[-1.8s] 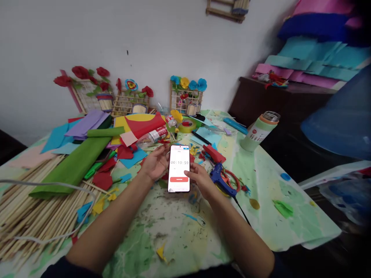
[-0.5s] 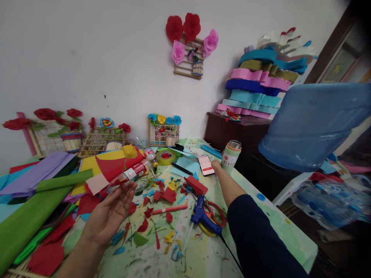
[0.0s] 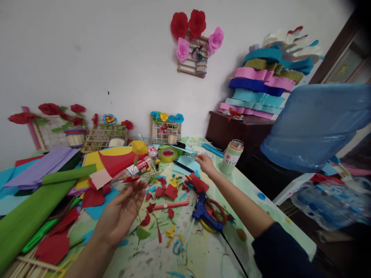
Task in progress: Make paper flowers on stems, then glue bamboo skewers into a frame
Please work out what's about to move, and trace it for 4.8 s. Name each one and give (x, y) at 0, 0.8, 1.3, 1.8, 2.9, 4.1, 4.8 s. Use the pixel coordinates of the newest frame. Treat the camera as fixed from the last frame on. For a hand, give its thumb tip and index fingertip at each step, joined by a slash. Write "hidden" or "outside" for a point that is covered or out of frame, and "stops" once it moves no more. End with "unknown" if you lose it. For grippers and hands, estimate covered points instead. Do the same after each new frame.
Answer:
stem with red and yellow paper flowers: (132, 177) (158, 197) (157, 201) (164, 208) (158, 203) stops
left hand: (132, 189)/(134, 181) (163, 203)/(164, 199) (163, 208)/(165, 201) (167, 214)/(173, 212) (163, 209)/(165, 205) (166, 208)/(164, 197) (163, 211)/(162, 199)
right hand: (194, 158)/(193, 158) (161, 224)/(159, 233) (160, 227)/(156, 237) (176, 202)/(172, 214) (158, 225)/(155, 223) (162, 218)/(161, 230) (162, 223)/(161, 234)

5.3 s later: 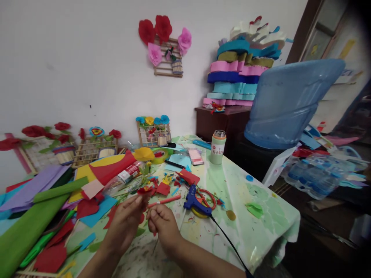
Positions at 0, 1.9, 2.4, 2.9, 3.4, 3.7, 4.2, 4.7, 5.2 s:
stem with red and yellow paper flowers: (147, 189) (139, 202) (136, 200) (147, 207) (141, 197) (147, 191) (142, 196) stops
left hand: (144, 198)/(146, 194) (144, 209)/(144, 204) (146, 202)/(145, 196) unknown
right hand: (150, 210)/(149, 220) (149, 218)/(145, 223) (150, 214)/(147, 222) (148, 214)/(146, 227) (147, 217)/(145, 226) (149, 210)/(150, 218) (147, 214)/(147, 223) stops

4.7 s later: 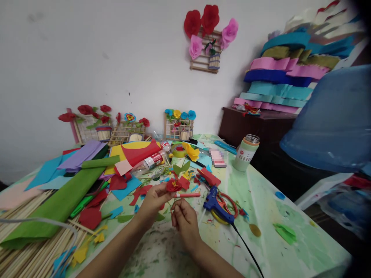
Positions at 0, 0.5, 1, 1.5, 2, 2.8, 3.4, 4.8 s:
stem with red and yellow paper flowers: (173, 185) (172, 186) (175, 189) (170, 191) (170, 184) (116, 159) (137, 159) (128, 158)
red paper petal layer: hidden hidden hidden hidden hidden (144, 193) (153, 192) (159, 195)
left hand: (177, 193)/(179, 189) (174, 191)/(176, 192) (179, 194)/(181, 194) (171, 193)/(170, 204) (174, 192)/(174, 193) (134, 164)/(135, 165) (135, 169)/(138, 169) (138, 169)/(140, 169)
right hand: (175, 204)/(173, 214) (175, 205)/(173, 215) (176, 202)/(176, 212) (174, 206)/(174, 218) (176, 200)/(175, 208) (157, 204)/(154, 199) (163, 191)/(157, 193) (166, 194)/(165, 192)

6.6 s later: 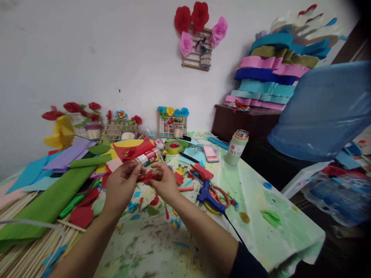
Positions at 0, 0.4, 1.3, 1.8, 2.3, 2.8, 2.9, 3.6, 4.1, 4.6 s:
stem with red and yellow paper flowers: (132, 161) (146, 165) (138, 161) (143, 163) (151, 165) (161, 167) (165, 165) (161, 169) (153, 171) (163, 183)
red paper petal layer: (146, 177) (150, 168) hidden hidden (154, 173) (160, 174) (165, 172) (160, 174) (152, 174) (162, 187)
left hand: (142, 165)/(140, 165) (150, 169)/(149, 170) (146, 166)/(145, 167) (150, 168)/(150, 170) (152, 171)/(151, 167) (156, 190)/(161, 174) (160, 190)/(165, 176) (165, 177)/(168, 173) (156, 174)/(158, 167) (164, 189)/(166, 183)
right hand: (141, 181)/(151, 168) (150, 174)/(156, 164) (209, 158)/(220, 151) (186, 154)/(186, 153) (160, 192)/(158, 194) (163, 191)/(161, 194) (164, 188)/(162, 191) (163, 192)/(158, 183) (161, 198)/(157, 176) (159, 194)/(152, 194)

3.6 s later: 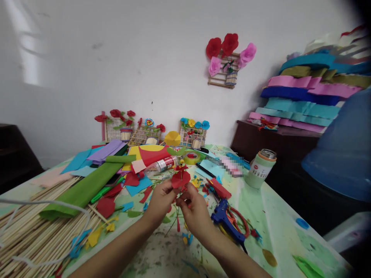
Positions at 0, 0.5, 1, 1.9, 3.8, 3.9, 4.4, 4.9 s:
stem with red and yellow paper flowers: (181, 177) (173, 177) (181, 191) (182, 198) (180, 194) (176, 186) stops
red paper petal layer: (181, 181) (173, 180) (181, 194) (181, 201) (179, 197) (176, 188) stops
left hand: (184, 185)/(187, 182) (177, 181)/(179, 174) (183, 197)/(185, 191) (185, 204)/(186, 201) (186, 198)/(186, 193) (179, 191)/(180, 183) (175, 187)/(178, 182) (177, 188)/(179, 181)
right hand: (180, 201)/(177, 190) (177, 206)/(176, 183) (175, 201)/(169, 200) unknown

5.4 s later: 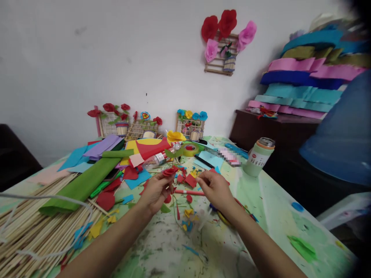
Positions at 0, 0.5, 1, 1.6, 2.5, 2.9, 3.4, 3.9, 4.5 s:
stem with red and yellow paper flowers: (169, 173) (182, 175) (182, 186) (182, 177) (184, 180) (172, 170) (174, 172) (185, 184) (188, 185)
red paper petal layer: (169, 175) (182, 177) (181, 188) (181, 179) (184, 182) (172, 173) (173, 175) (184, 187) (187, 188)
blue hot glue gun: (226, 205) (226, 205) (226, 205) (226, 205) (221, 203) (220, 202) (220, 202) (217, 204) (211, 209)
left hand: (176, 175)/(174, 172) (184, 181)/(183, 181) (186, 191)/(182, 186) (185, 182)/(182, 177) (186, 184)/(183, 181) (175, 176)/(172, 173) (175, 178)/(173, 175) (189, 191)/(188, 190) (191, 193)/(190, 193)
right hand: (197, 179)/(198, 185) (196, 178)/(190, 176) (224, 169)/(222, 170) (186, 182)/(192, 180) (195, 175)/(195, 181) (224, 204)/(227, 197) (225, 209)/(226, 204) unknown

